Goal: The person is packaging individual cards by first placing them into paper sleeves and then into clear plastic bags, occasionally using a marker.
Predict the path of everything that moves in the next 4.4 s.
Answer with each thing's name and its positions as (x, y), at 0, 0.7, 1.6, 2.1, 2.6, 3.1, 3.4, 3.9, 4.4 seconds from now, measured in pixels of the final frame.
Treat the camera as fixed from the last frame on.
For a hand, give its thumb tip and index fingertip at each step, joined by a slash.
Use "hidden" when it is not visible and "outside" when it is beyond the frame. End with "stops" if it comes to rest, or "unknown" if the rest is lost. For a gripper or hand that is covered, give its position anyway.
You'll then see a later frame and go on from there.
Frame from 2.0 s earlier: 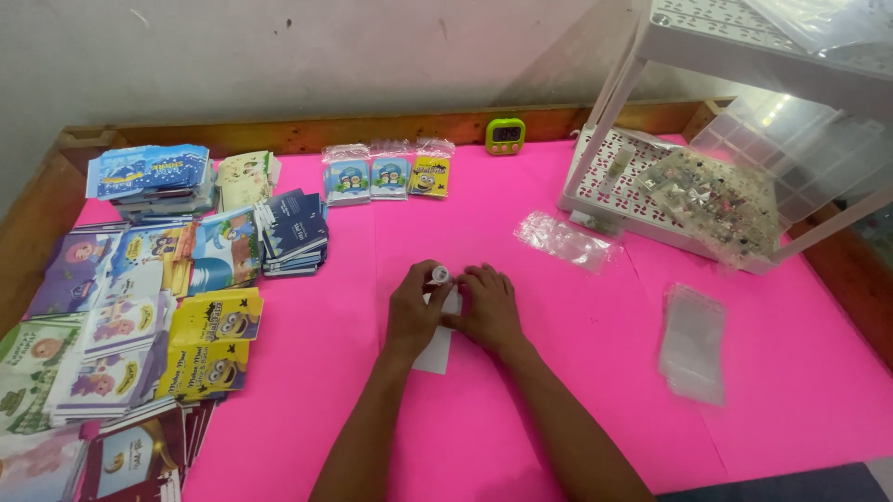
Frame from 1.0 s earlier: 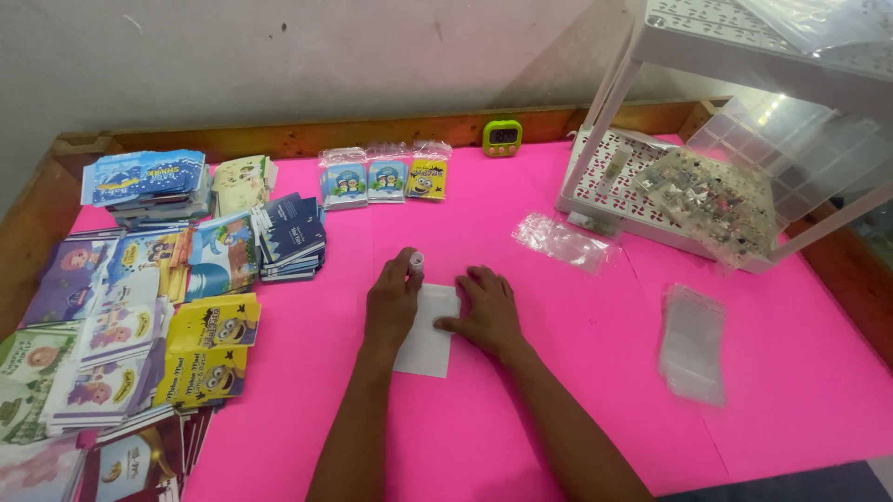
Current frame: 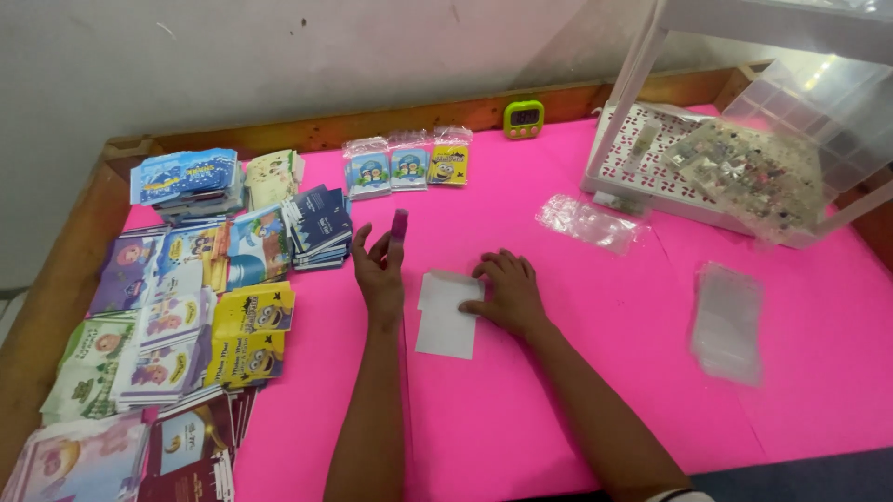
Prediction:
purple glue stick: (398, 231) (417, 228) (427, 227) stops
left hand: (398, 245)/(370, 227) (425, 237)/(410, 217) (430, 248)/(420, 229) (430, 250)/(420, 228) (405, 268)/(403, 261) (433, 290)/(428, 287) (436, 293)/(425, 286) (438, 292)/(431, 288) (438, 291)/(440, 262)
right hand: (465, 307)/(474, 278) (463, 307)/(469, 282) (456, 305)/(451, 283) (457, 307)/(452, 285) (460, 309)/(459, 285) (461, 314)/(457, 286) (462, 312)/(452, 282) stops

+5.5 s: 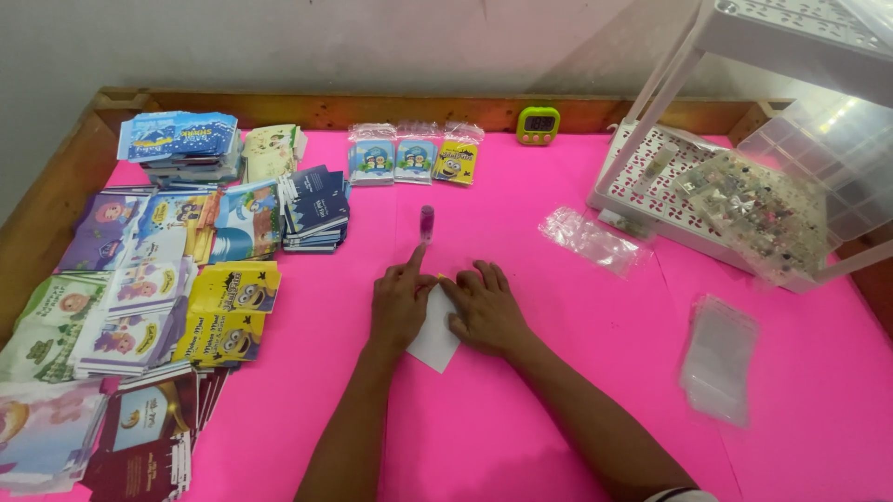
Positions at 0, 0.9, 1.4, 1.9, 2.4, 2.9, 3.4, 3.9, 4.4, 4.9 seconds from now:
yellow Minion card with white inside: (437, 325) (435, 324) (437, 324) (440, 324) (439, 325) (440, 325) (463, 305) (466, 316) (461, 314) (459, 318)
left hand: (425, 287)/(423, 245) (422, 292)/(427, 253) (426, 287)/(435, 255) (432, 284)/(445, 261) (435, 283)/(452, 270) (432, 281)/(450, 261) (429, 275)/(439, 254) (438, 303)/(443, 250) (430, 309)/(453, 265) (436, 305)/(459, 279)
right hand: (453, 317)/(444, 281) (455, 317)/(438, 283) (451, 316)/(443, 278) (458, 309)/(466, 289) (446, 320)/(466, 297) (451, 315)/(460, 282) (506, 292)/(500, 250) (494, 300)/(482, 290) (495, 306)/(481, 311) (477, 302)/(469, 299)

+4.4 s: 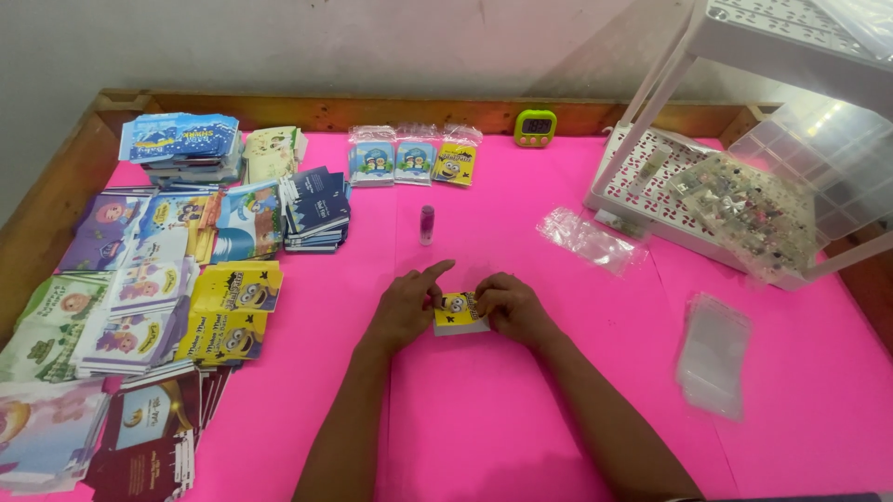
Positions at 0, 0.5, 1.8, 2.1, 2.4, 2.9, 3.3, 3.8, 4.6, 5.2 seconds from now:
clear plastic bag: hidden hidden hidden hidden hidden hidden (586, 243) (575, 250) (484, 323) (485, 335)
left hand: (428, 308)/(451, 265) (434, 305)/(457, 279) (445, 318)/(449, 290) (437, 320)/(449, 291) (446, 322)/(457, 296) (460, 321)/(463, 303) (449, 298)/(453, 274) (453, 301)/(464, 299) (475, 319)/(470, 313) (476, 317)/(471, 309)
right hand: (492, 305)/(479, 310) (475, 301)/(467, 298) (448, 355)/(464, 306) (452, 342)/(465, 303) (468, 310)/(469, 294) (473, 309)/(474, 298) (556, 272)/(581, 246) (549, 268)/(556, 268) (486, 300)/(490, 276) (483, 310)/(479, 298)

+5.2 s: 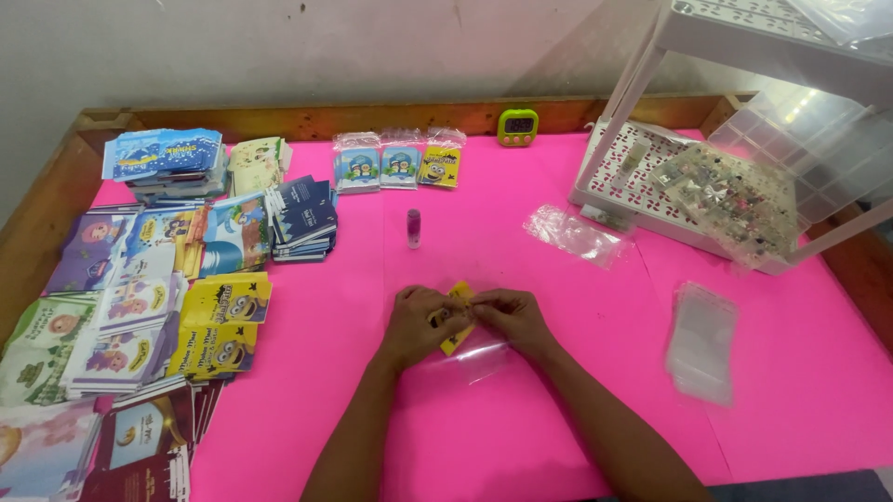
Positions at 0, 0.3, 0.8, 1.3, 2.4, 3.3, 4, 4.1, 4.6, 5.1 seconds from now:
yellow Minion card with white inside: (455, 317) (444, 276) (440, 277) (452, 288) (464, 303) (475, 316) (471, 318) (473, 318) (479, 330) (480, 329)
clear plastic bag: (476, 335) (485, 338) (487, 350) (481, 339) (477, 323) (482, 336) (477, 326) stops
left hand: (466, 317)/(461, 310) (437, 292)/(433, 256) (438, 288)/(416, 252) (446, 297)/(431, 258) (445, 294)/(449, 275) (462, 304)/(460, 294) (453, 295)/(454, 286) (455, 298)/(452, 288) (460, 307)/(456, 299) (462, 305)/(462, 300)
right hand: (473, 310)/(468, 298) (474, 312)/(472, 307) (471, 334)/(469, 328) (462, 324)/(464, 315) (473, 307)/(479, 296) (475, 330)/(472, 279) (474, 335)/(463, 292) (472, 334)/(462, 290) (478, 331)/(468, 292) (474, 326)/(466, 288)

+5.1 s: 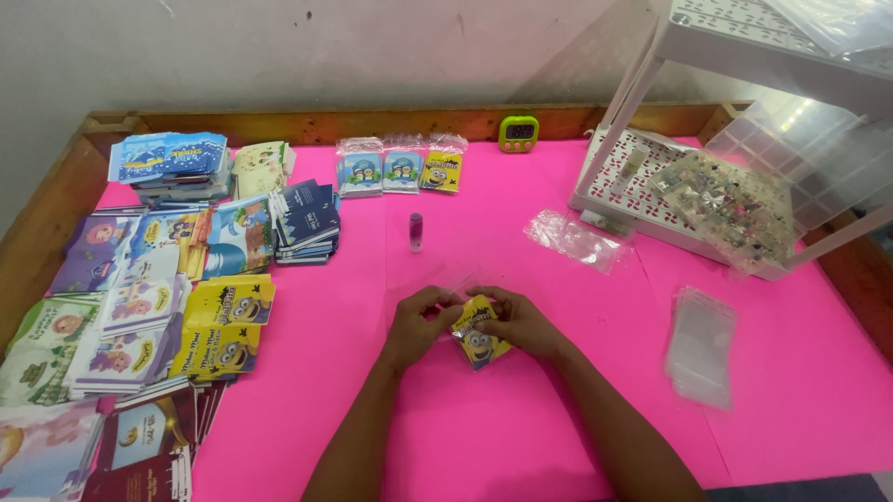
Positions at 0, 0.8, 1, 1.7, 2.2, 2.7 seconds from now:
yellow Minion card with white inside: (480, 332) (479, 332) (478, 327) (470, 316) (473, 240) (448, 168)
clear plastic bag: (477, 328) (478, 328) (477, 324) (469, 312) (473, 236) (449, 164)
left hand: (462, 308)/(462, 303) (467, 319)/(463, 300) (462, 309)/(461, 297) (454, 305)/(454, 286) (454, 306)/(455, 285) (449, 310)/(458, 298)
right hand: (474, 329)/(466, 291) (470, 313)/(462, 299) (471, 317)/(466, 292) (479, 317)/(474, 286) (482, 250)/(485, 246) (439, 197)/(457, 168)

